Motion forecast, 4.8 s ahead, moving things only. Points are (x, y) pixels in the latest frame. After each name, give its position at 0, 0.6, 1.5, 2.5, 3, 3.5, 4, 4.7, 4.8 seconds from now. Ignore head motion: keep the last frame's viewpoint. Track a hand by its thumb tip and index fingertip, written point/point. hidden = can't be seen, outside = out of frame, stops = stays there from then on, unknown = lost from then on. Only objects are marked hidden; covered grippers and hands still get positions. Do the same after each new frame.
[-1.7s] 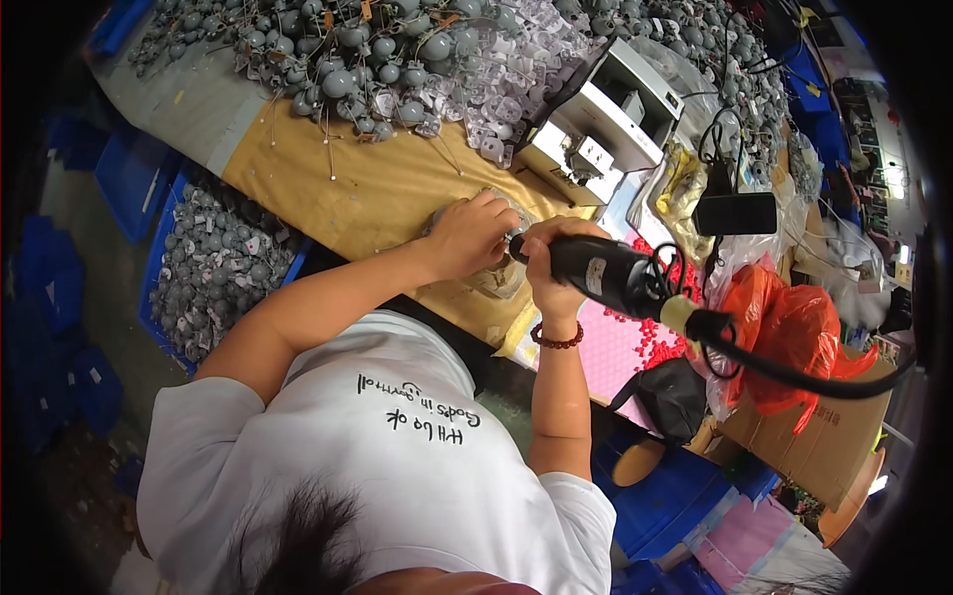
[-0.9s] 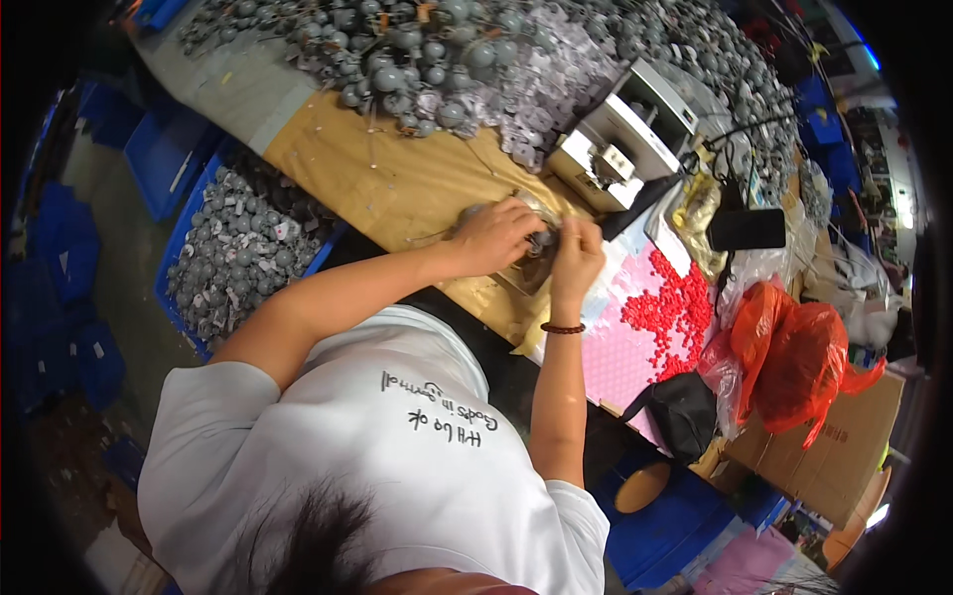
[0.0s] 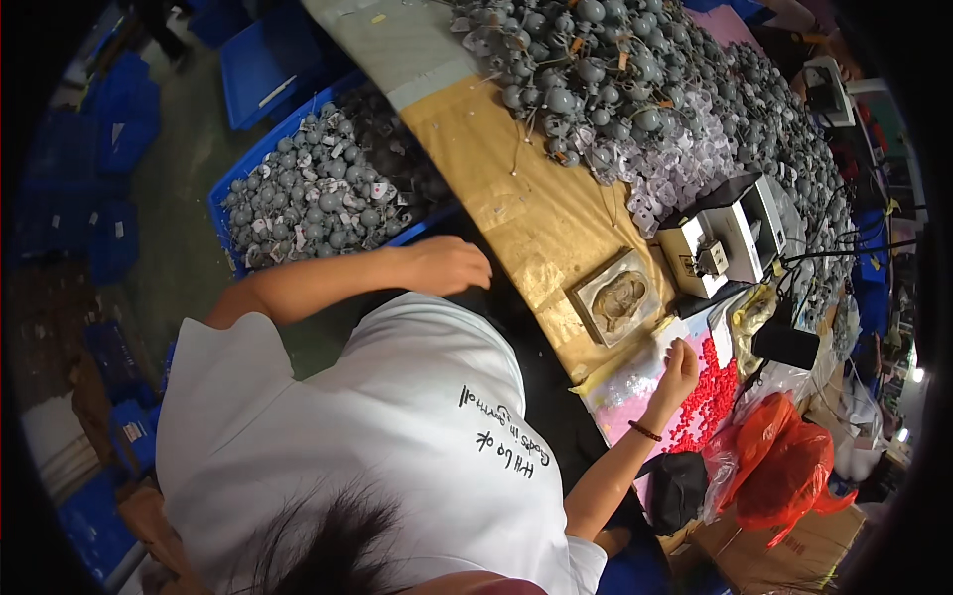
pale lilac plastic piece: hidden hidden (606, 266) (627, 289) stops
gray toy figure with cord: hidden hidden hidden hidden (688, 241) (659, 290) (591, 292) (624, 312) (628, 315)
left hand: (462, 279)/(483, 279) (633, 231)/(653, 224) (597, 279)/(608, 265) (662, 112)/(667, 104) (704, 220)/(709, 225) (658, 313)/(707, 263) (596, 312)/(610, 291) (593, 302)/(620, 291) (597, 305)/(626, 294)
right hand: (680, 347)/(678, 344) (694, 352)/(696, 349) (669, 346)/(671, 341) (622, 303)/(628, 299) (647, 314)/(663, 305) (674, 307)/(683, 288) (631, 311)/(635, 302) (623, 321)/(625, 300) (628, 324)/(630, 304)

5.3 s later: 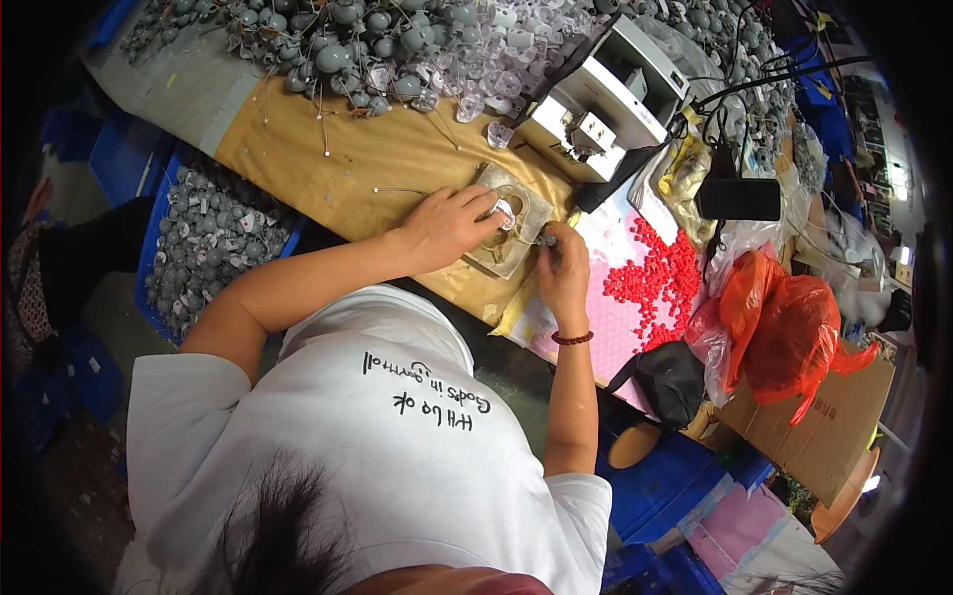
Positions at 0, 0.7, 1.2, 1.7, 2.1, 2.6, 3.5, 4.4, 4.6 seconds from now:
black electric screwdriver: (615, 176) (615, 176) (615, 176) (630, 173) (726, 175) (648, 154) (688, 124) (682, 125) (671, 133)
gray toy figure with cord: (546, 239) (514, 210) (528, 207) (513, 224) stops
left hand: (473, 234)/(502, 217) (472, 235)/(494, 220) (496, 228)/(509, 209) stops
right hand: (548, 253)/(553, 230) (513, 222)/(528, 194) (523, 215)/(539, 196) (625, 165)/(639, 164) (678, 135)/(719, 129) (596, 139)/(641, 114) (642, 95)/(694, 83) (633, 103)/(685, 90) (622, 118)/(673, 101)

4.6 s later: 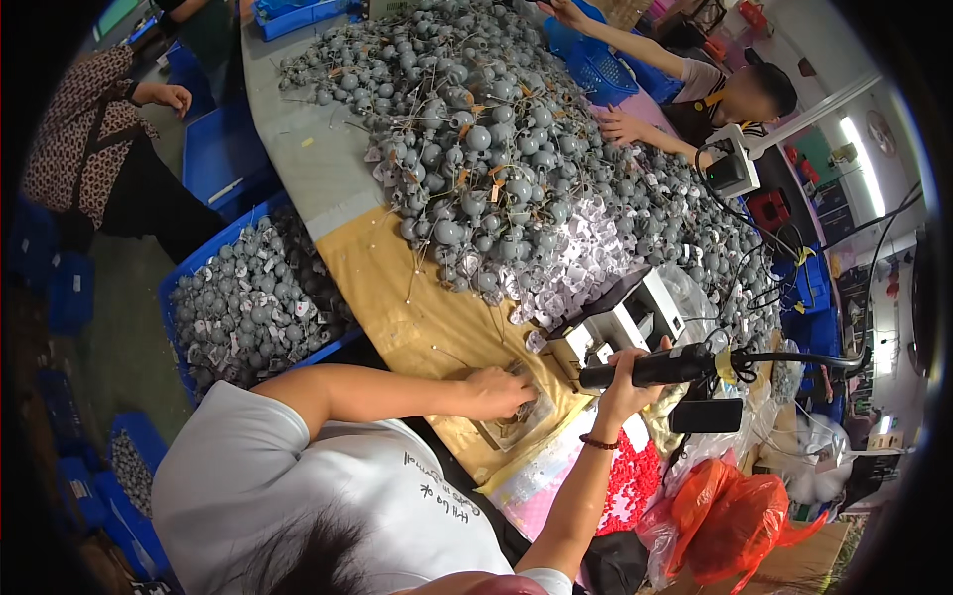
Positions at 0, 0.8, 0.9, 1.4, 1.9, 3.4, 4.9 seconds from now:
black electric screwdriver: (658, 367) (624, 420) (622, 420) (612, 420) (590, 433) (611, 388) (611, 388)
left hand: (510, 411)/(524, 396) (512, 407)/(525, 394) (512, 406)/(525, 395) (513, 406)/(525, 396) (514, 407)/(528, 398) (508, 411)/(526, 400) (477, 360)/(487, 357)
right hand: (629, 351)/(667, 342) (580, 397)/(630, 382) (581, 396)/(630, 381) (569, 396)/(619, 381) (544, 407)/(570, 402) (545, 407)/(544, 403) (607, 462)/(607, 460)

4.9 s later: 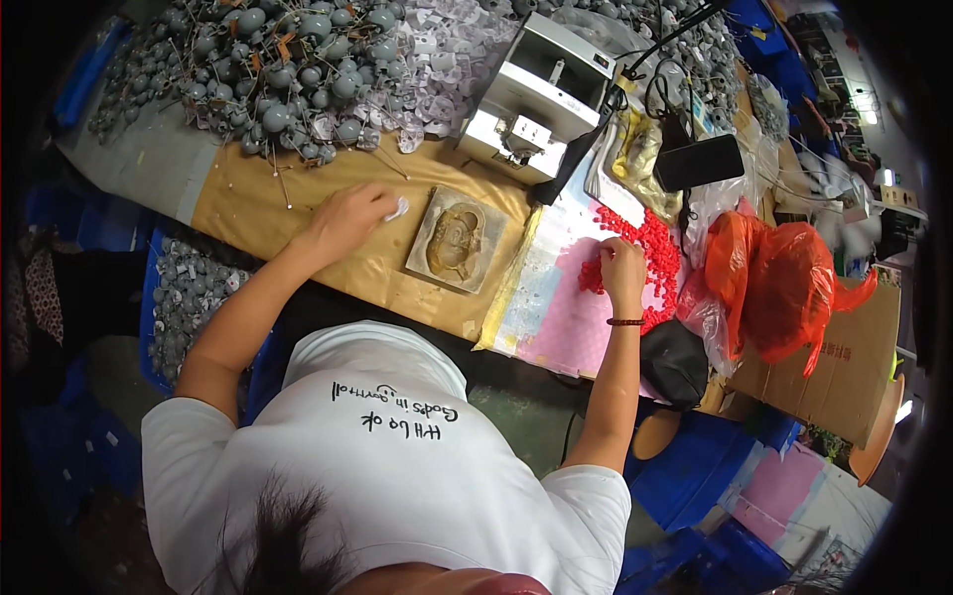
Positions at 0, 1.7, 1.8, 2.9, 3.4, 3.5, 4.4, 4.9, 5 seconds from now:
pale lilac plastic piece: (396, 208) (456, 234) stops
tangled bunch of gray corded toy parts: hidden hidden hidden (314, 81) (341, 88) (332, 76) (364, 104) (398, 103) (383, 117)
left hand: (387, 216)/(395, 206) (275, 41)/(272, 30) (276, 34)/(268, 27) (325, 85)/(305, 59) (349, 121)/(343, 102) (358, 120)/(354, 95) (383, 136)/(371, 107) (372, 188)/(360, 164) (341, 186)/(328, 165)
right hand: (608, 252)/(608, 249) (487, 242)/(494, 220) (492, 239)/(500, 220) (332, 68)/(329, 53) (330, 48)/(327, 43) (334, 48)/(333, 43) (407, 50)/(409, 49) (447, 41)/(449, 39) (464, 49)/(464, 49)

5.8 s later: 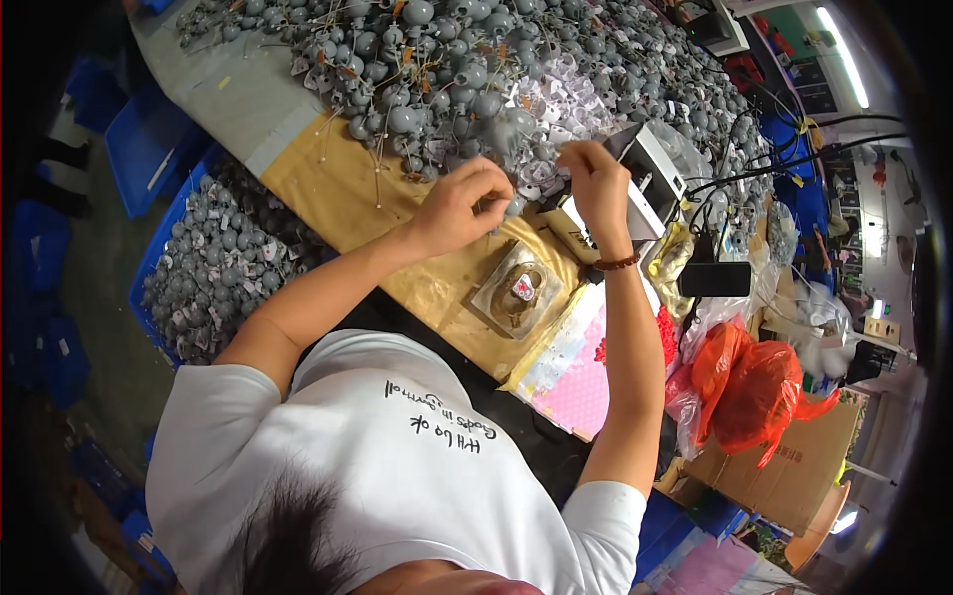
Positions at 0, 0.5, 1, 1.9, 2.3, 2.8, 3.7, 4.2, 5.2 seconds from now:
tangled bunch of gray corded toy parts: (514, 155) (512, 171) (568, 177) (519, 170) (553, 142) (635, 111) (581, 118) (579, 87) (634, 74)
left hand: (500, 200)/(501, 194) (410, 187)/(413, 179) (539, 190)/(555, 161) (533, 135)/(560, 129) (488, 132)/(507, 119) (544, 63)/(541, 53) (540, 77)/(534, 66) (478, 17)/(472, 8) (520, 11)/(513, 9)
right hand: (582, 145)/(580, 146) (607, 145)/(603, 142) (620, 155)/(613, 150) (512, 184)/(525, 155) (577, 180)/(588, 150) (662, 124)/(686, 96) (588, 118)/(608, 86) (639, 133)/(633, 132) (706, 129)/(701, 125)

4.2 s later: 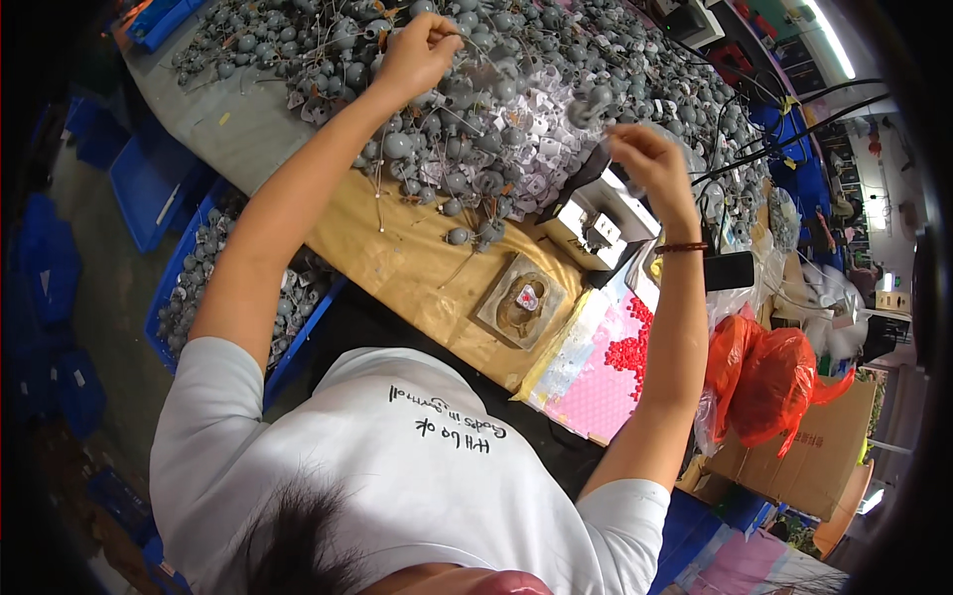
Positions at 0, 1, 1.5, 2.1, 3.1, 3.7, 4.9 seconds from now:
tangled bunch of gray corded toy parts: (558, 98) (610, 79) (614, 61) (577, 52) (536, 61) (527, 56) (594, 58)
left hand: (456, 42)/(449, 34) (493, 32)/(487, 31) (472, 13)/(467, 15) (437, 4)/(433, 7) (408, 5)/(408, 8) (395, 17)/(395, 22) (484, 43)/(517, 51)
right hand: (620, 136)/(616, 136) (687, 122)/(682, 119) (713, 114)/(704, 109) (686, 103)/(678, 100) (646, 111)/(638, 107) (650, 70)/(639, 64) (690, 37)/(676, 25)

